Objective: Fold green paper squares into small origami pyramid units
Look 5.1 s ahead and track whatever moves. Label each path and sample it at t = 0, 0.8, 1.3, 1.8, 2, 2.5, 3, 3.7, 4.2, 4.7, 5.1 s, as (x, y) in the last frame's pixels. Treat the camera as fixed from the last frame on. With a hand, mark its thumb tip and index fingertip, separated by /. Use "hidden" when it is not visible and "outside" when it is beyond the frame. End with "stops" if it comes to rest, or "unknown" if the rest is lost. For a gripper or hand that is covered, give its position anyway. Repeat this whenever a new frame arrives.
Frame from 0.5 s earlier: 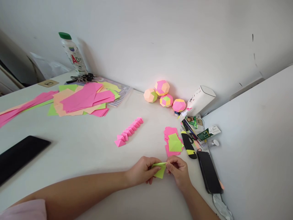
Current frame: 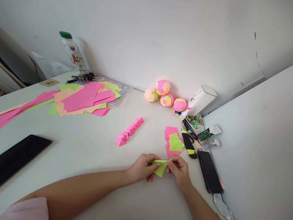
green origami paper square: (161, 168) (159, 170) (159, 171) (161, 169) (161, 169) (160, 175) (160, 174) (158, 169) (158, 171) (158, 172) (158, 169)
left hand: (161, 164)/(161, 167) (162, 163)/(160, 169) (162, 164)/(161, 172) (163, 164)/(160, 169) (162, 165)/(159, 167) (158, 169)/(153, 170) (160, 170)/(158, 172) (159, 163)/(155, 163) (159, 167)/(156, 167) (158, 168)/(155, 167) (159, 159)/(155, 162)
right hand: (168, 162)/(169, 164) (165, 164)/(162, 165) (164, 164)/(163, 166) (166, 162)/(165, 165) (165, 163)/(164, 166) (165, 166)/(166, 171) (163, 169)/(163, 172) (170, 162)/(171, 165) (165, 164)/(165, 167) (164, 165)/(165, 170) (166, 162)/(166, 167)

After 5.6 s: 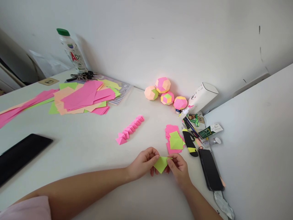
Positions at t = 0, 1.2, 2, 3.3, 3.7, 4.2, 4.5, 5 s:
left hand: (161, 154)/(158, 158) (163, 164)/(165, 157) (163, 164)/(160, 159) (162, 159)/(158, 159) (163, 162)/(162, 160) stops
right hand: (168, 160)/(168, 159) (165, 162)/(165, 159) (166, 162)/(166, 166) (164, 164)/(166, 169) stops

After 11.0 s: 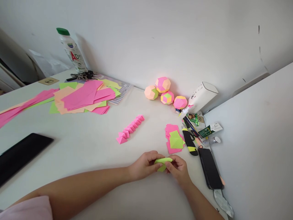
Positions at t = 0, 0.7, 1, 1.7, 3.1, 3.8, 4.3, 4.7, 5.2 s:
green origami paper square: (163, 163) (166, 151) (162, 155) (162, 157) (163, 157) (163, 156) (162, 157) (162, 158) (162, 160)
left hand: (163, 165)/(167, 162) (159, 151)/(153, 152) (162, 154)/(162, 161) (164, 163)/(162, 165) (162, 163)/(159, 168) (162, 159)/(157, 165) (163, 163)/(161, 167) (163, 162)/(161, 167) (161, 166)/(159, 169)
right hand: (166, 162)/(166, 164) (170, 160)/(169, 159) (165, 166)/(162, 164) (166, 161)/(165, 163) (166, 162)/(166, 163) (167, 159)/(164, 163) (166, 160)/(165, 165) (166, 160)/(164, 166) (164, 164)/(162, 167)

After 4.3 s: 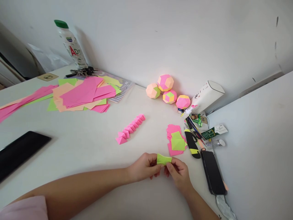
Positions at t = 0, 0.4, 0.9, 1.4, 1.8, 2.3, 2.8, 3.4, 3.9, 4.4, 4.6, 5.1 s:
green origami paper square: (163, 159) (163, 160) (163, 163) (162, 166) (162, 165) (166, 159) (167, 156) (166, 156) (166, 159) (165, 169) stops
left hand: (164, 167)/(162, 170) (164, 166)/(162, 170) (161, 170)/(160, 173) (159, 172)/(156, 174) (158, 172)/(160, 176) (164, 163)/(159, 165) (163, 157)/(157, 160) (165, 160)/(156, 156) (161, 159)/(160, 156) (166, 164)/(162, 167) (167, 169)/(161, 168) (166, 170)/(167, 164)
right hand: (168, 163)/(166, 168) (167, 164)/(165, 169) (165, 167)/(163, 170) (165, 172)/(162, 173) (166, 171)/(165, 175) (168, 166)/(167, 167) (169, 164)/(170, 167) (169, 163)/(172, 168) (168, 167)/(167, 161) (165, 167)/(170, 171) (165, 167)/(169, 170) (166, 168)/(170, 174)

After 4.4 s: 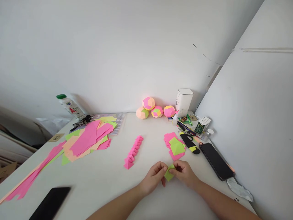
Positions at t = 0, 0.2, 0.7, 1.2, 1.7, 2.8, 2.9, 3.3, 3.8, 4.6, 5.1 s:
left hand: (167, 167)/(167, 172) (168, 171)/(166, 173) (168, 172)/(169, 168) (169, 173)/(172, 165) (168, 170)/(172, 166) (170, 172)/(174, 170) (170, 172)/(174, 171) (170, 173)/(171, 171) (169, 170)/(169, 169) (168, 168)/(166, 170) (168, 167)/(164, 170)
right hand: (169, 171)/(176, 173) (169, 171)/(175, 173) (170, 171)/(176, 176) (170, 171)/(174, 175) (170, 169)/(174, 173) (170, 171)/(172, 170) (170, 171)/(172, 170) (172, 166)/(174, 168) (170, 169)/(167, 169) (170, 169)/(168, 173) (170, 169)/(169, 173)

